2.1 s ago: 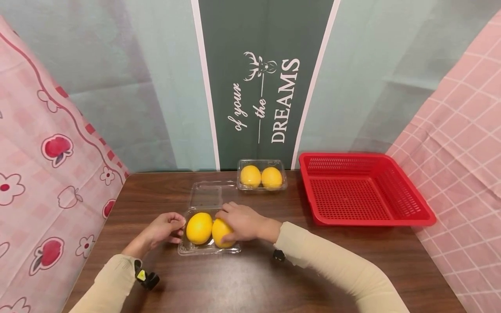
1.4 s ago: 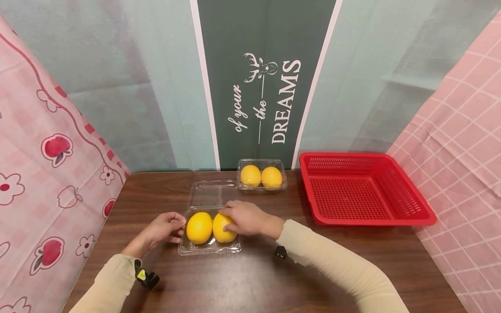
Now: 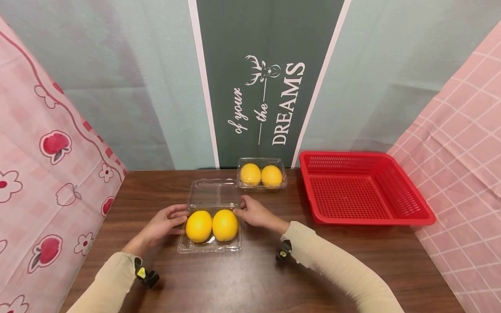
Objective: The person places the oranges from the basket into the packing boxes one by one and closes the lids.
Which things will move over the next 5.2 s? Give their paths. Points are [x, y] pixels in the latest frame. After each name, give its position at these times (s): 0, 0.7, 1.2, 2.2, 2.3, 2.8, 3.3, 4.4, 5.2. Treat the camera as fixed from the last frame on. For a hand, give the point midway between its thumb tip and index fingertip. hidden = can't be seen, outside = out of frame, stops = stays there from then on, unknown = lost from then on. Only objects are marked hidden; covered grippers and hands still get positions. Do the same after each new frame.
left hand: [190, 214] [187, 215] [186, 212] [179, 200] [178, 200] [177, 203] [177, 209] [183, 236] [182, 251]
right hand: [242, 206] [238, 204] [238, 198] [243, 192] [243, 193] [244, 198] [244, 212] [247, 240] [246, 251]

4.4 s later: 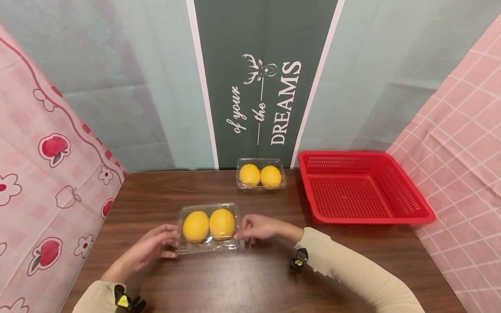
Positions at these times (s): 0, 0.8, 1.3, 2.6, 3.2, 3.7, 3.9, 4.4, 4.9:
left hand: [180, 234] [179, 248] [180, 250] [180, 252] [180, 252] [180, 252] [180, 252] [182, 249] [182, 235]
right hand: [244, 238] [243, 250] [243, 250] [243, 251] [243, 251] [243, 251] [243, 251] [241, 246] [240, 228]

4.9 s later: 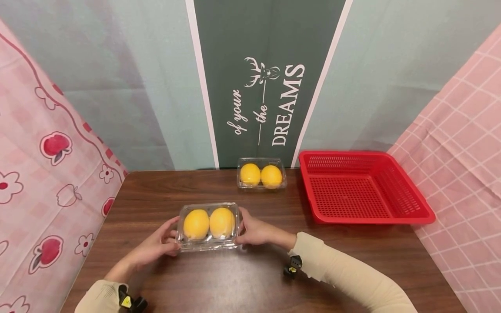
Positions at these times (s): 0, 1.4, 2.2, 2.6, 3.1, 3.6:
clear plastic clamshell box: [209, 227] [234, 220] [246, 215] [250, 212] [257, 210] [260, 209]
orange: [222, 223] [247, 217] [258, 212] [262, 210] [268, 208] [272, 206]
left hand: [182, 234] [212, 227] [224, 221] [229, 217] [236, 215] [240, 213]
right hand: [241, 227] [261, 220] [278, 215] [283, 214] [289, 215] [294, 210]

